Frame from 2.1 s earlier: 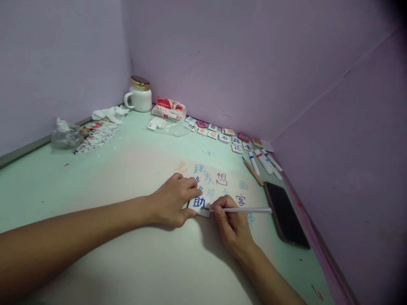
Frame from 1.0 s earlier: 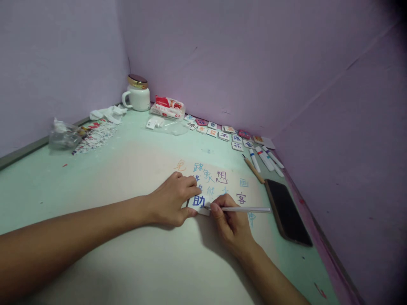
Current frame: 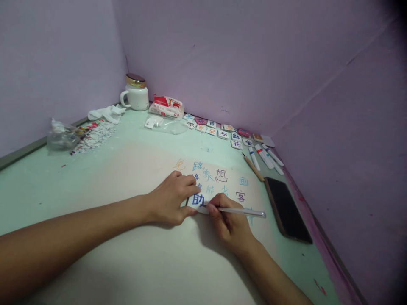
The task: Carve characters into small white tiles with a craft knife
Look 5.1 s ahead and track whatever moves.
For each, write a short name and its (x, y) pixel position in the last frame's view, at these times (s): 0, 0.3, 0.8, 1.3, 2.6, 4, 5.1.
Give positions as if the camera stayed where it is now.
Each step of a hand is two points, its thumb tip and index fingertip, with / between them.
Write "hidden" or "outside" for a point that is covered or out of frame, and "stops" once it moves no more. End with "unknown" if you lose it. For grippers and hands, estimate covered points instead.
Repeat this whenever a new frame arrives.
silver craft knife: (235, 210) (236, 208) (237, 207) (236, 206) (240, 194) (234, 197) (238, 194)
left hand: (195, 211)/(200, 198) (194, 212)/(201, 199) (195, 212)/(201, 199) (195, 212)/(201, 199) (194, 213)/(202, 197) (200, 224)/(196, 201) (196, 214)/(203, 197)
right hand: (211, 205)/(211, 214) (212, 205)/(213, 214) (212, 205)/(214, 213) (213, 204)/(216, 214) (217, 190)/(216, 199) (211, 193)/(212, 201) (217, 190)/(216, 200)

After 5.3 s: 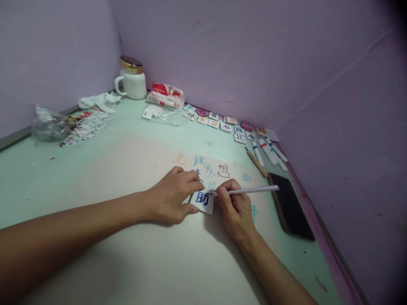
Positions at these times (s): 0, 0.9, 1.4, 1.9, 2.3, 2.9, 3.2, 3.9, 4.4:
silver craft knife: (242, 191) (238, 190) (238, 189) (246, 183) (249, 183) (244, 191) (241, 190) (238, 189) (249, 190)
right hand: (220, 187)/(219, 197) (217, 189)/(218, 198) (217, 189)/(219, 197) (235, 176)/(232, 187) (240, 173)/(233, 184) (223, 187)/(222, 197) (220, 187)/(220, 197) (217, 189)/(218, 197) (227, 186)/(224, 195)

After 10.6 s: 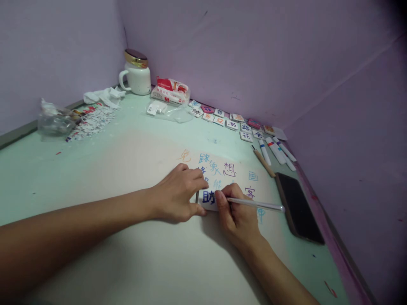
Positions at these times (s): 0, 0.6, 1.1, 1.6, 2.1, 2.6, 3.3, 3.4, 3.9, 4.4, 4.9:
silver craft knife: (248, 202) (254, 200) (252, 197) (251, 197) (248, 200) (250, 199) (254, 195) (259, 197) (251, 197) stops
right hand: (219, 193)/(219, 202) (225, 193)/(224, 202) (225, 193)/(225, 201) (224, 193)/(224, 201) (222, 195)/(222, 204) (223, 196)/(224, 205) (224, 191)/(226, 202) (228, 190)/(230, 202) (222, 191)/(223, 201) stops

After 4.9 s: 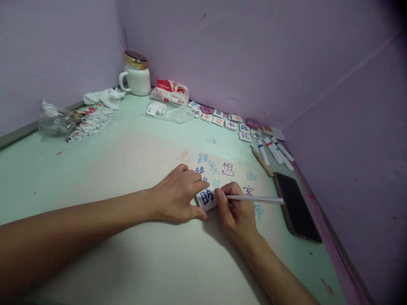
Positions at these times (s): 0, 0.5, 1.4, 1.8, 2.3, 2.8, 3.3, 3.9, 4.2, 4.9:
right hand: (218, 191)/(219, 201) (218, 191)/(220, 202) (218, 191)/(221, 203) (218, 191)/(222, 204) (219, 192)/(222, 205) (222, 192)/(224, 206) (226, 189)/(226, 200) (223, 189)/(224, 200) stops

